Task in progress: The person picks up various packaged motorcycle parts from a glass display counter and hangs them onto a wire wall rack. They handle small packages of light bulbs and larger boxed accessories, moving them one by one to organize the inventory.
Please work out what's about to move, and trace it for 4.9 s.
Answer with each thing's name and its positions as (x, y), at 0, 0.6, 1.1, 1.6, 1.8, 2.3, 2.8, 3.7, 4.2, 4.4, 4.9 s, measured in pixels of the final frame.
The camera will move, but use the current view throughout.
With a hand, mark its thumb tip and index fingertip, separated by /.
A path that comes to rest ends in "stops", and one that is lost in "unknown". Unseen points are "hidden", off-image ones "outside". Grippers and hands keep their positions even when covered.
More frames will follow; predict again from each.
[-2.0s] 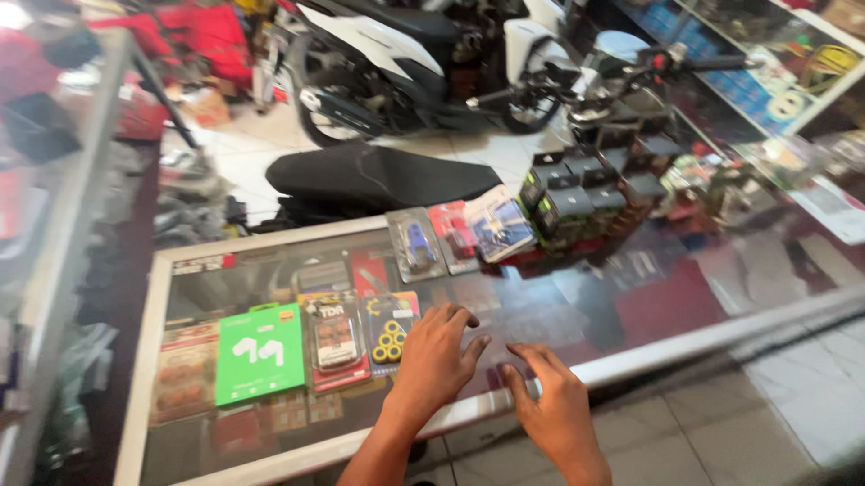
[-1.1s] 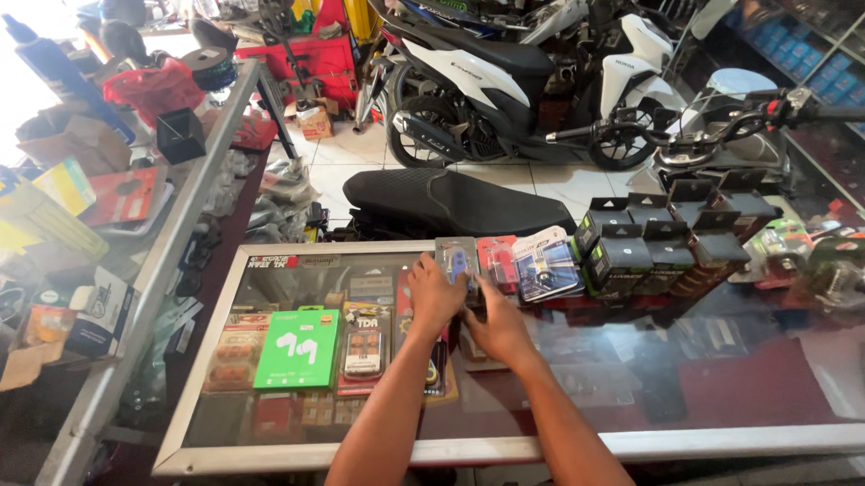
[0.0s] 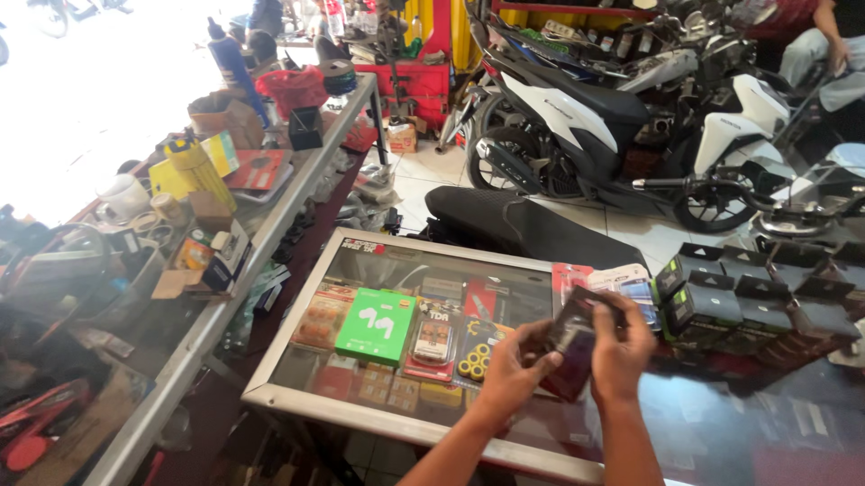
black blister pack with blue part: (573, 343) (594, 367) (608, 382) (620, 407) (635, 410) (708, 462) outside outside hidden hidden hidden
left hand: (561, 356)/(554, 321) (541, 378)/(553, 377) (565, 417)/(572, 405) (585, 418)/(589, 386) (625, 389)/(627, 371) (695, 436)/(696, 426) outside outside unknown
right hand: (602, 306)/(604, 294) (640, 334)/(643, 323) (652, 343)/(656, 330) (645, 384)/(648, 376) (648, 394)/(648, 387) (711, 450)/(711, 442) outside outside unknown

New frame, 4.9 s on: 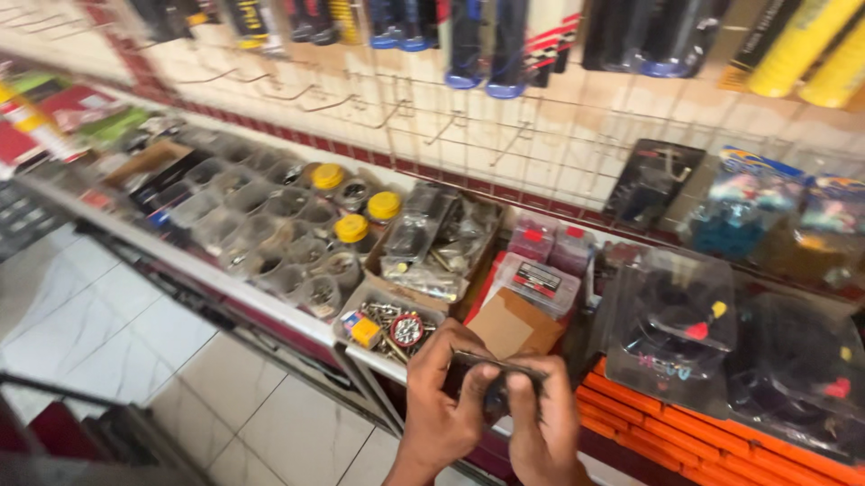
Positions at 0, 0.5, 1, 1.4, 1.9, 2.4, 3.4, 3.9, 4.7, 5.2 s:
black blister pack with blue part: (496, 386) (584, 365) (753, 150) (718, 192) (690, 204) (690, 206) (681, 197) (674, 198) (681, 183) (673, 196)
left hand: (495, 362)/(480, 364) (603, 315)/(588, 311) (756, 89)/(744, 72) (722, 148)/(721, 130) (714, 151)/(723, 145) (704, 149)/(714, 147) (678, 157)/(701, 128) (675, 268)/(681, 259) (660, 229)/(705, 192) (605, 285)/(627, 245)
right hand: (518, 380)/(511, 372) (631, 373)/(640, 360) (822, 94)/(816, 70) (783, 164)/(783, 128) (777, 177)/(764, 133) (766, 174)/(757, 143) (726, 173)/(728, 165) (747, 189)/(722, 165) (747, 190)/(752, 148) (610, 338)/(624, 295)

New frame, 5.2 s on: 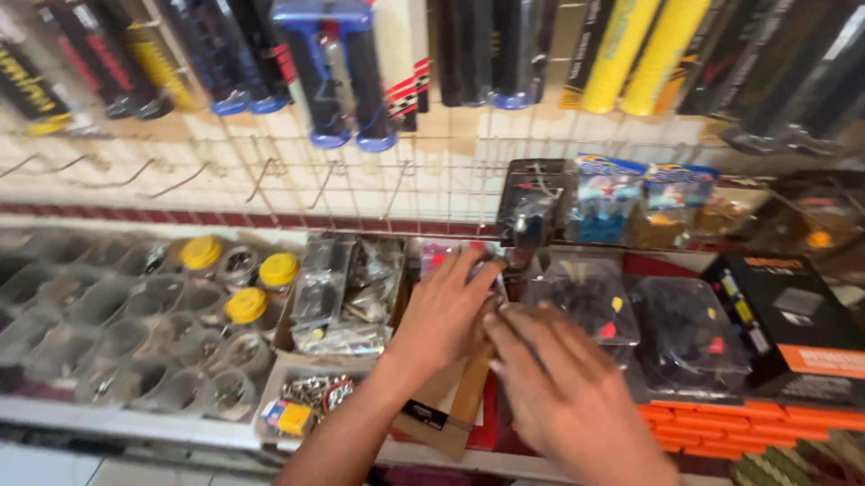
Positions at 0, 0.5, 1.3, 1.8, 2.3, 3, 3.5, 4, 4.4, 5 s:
left hand: (489, 308)/(495, 268) (369, 423)/(355, 387) outside outside unknown
right hand: (501, 367)/(501, 324) (389, 435)/(373, 411) outside outside unknown

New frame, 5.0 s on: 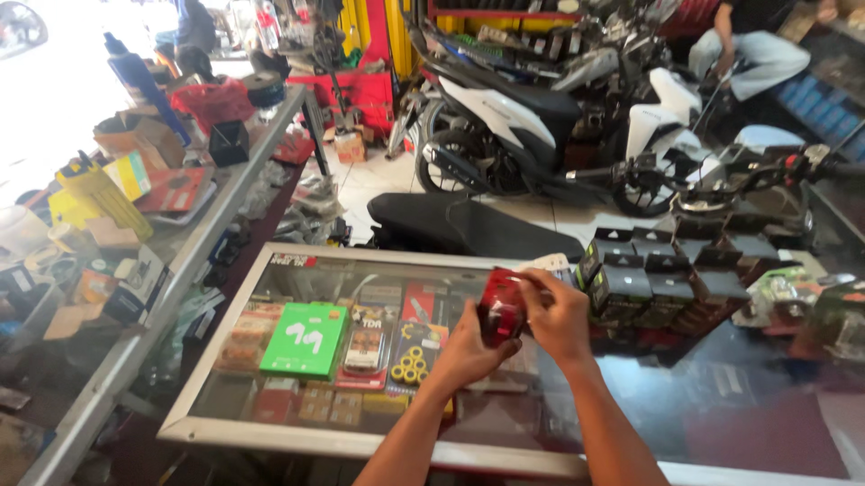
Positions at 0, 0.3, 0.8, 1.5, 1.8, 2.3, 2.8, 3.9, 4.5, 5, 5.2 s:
red blister pack with red part: (504, 308) (493, 323) (573, 334) (680, 469) outside outside outside hidden hidden hidden hidden
left hand: (518, 344)/(485, 306) (459, 359)/(468, 357) (520, 366)/(522, 359) (600, 484)/(611, 465) outside outside outside unknown
right hand: (522, 280)/(522, 269) (534, 296)/(535, 281) (627, 309)/(621, 298) (762, 460)/(759, 447) outside outside outside unknown

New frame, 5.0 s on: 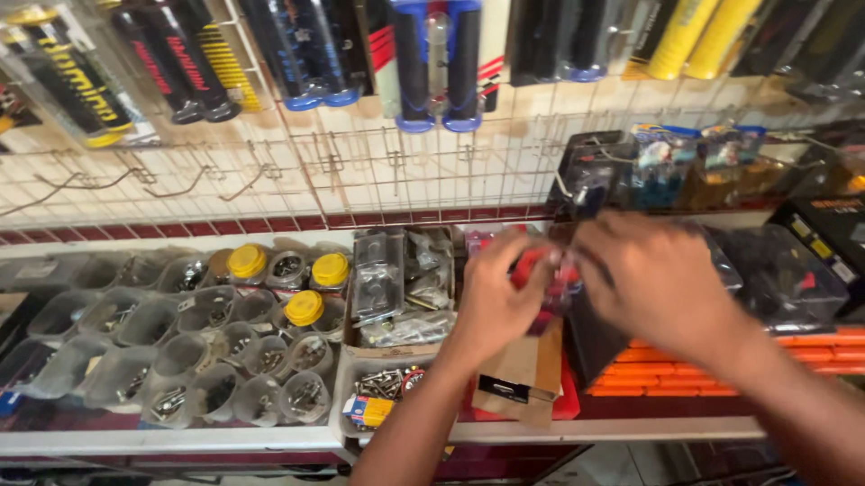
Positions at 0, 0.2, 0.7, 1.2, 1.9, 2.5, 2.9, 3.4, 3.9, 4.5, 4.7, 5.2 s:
red blister pack with red part: (543, 283) (564, 244) (556, 225) (550, 208) (549, 168) (542, 157) stops
left hand: (547, 261)/(548, 249) (572, 210)/(569, 202) (567, 181)/(569, 178) (555, 170)/(552, 166) (544, 139)/(542, 133) (540, 132)/(522, 120) (543, 132)/(524, 116) (548, 135)/(555, 119) (557, 136)/(554, 120) (544, 131)/(549, 122) (551, 133)/(551, 125) (560, 135)/(552, 127)
right hand: (583, 261)/(588, 249) (599, 213)/(597, 191) (601, 184)/(584, 171) (601, 184)/(587, 163) (580, 194)/(583, 164) (576, 196)/(580, 193) (582, 202)/(582, 197) (581, 199)/(583, 194) (606, 188)/(612, 174) (637, 160)/(641, 144) (655, 155)/(652, 145) (663, 159)/(657, 145)

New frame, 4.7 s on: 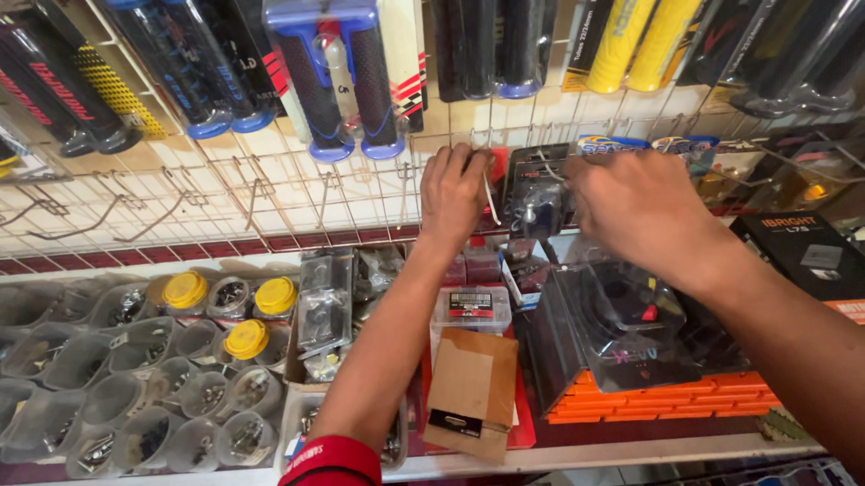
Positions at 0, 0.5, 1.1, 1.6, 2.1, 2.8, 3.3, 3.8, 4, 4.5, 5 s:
left hand: (487, 163)/(486, 155) (497, 165)/(488, 157) (478, 175)/(480, 155) (476, 170)/(477, 148) (469, 171)/(477, 155) (469, 220)/(464, 186) (441, 318)/(438, 275) (391, 446)/(368, 404) outside/(312, 480) outside outside
right hand: (588, 194)/(585, 182) (597, 197)/(591, 181) (554, 291)/(527, 232) (513, 237)/(503, 221) (522, 252)/(504, 220) (532, 303)/(529, 265) (460, 352)/(456, 307) (396, 444)/(383, 399) outside/(329, 454) outside outside

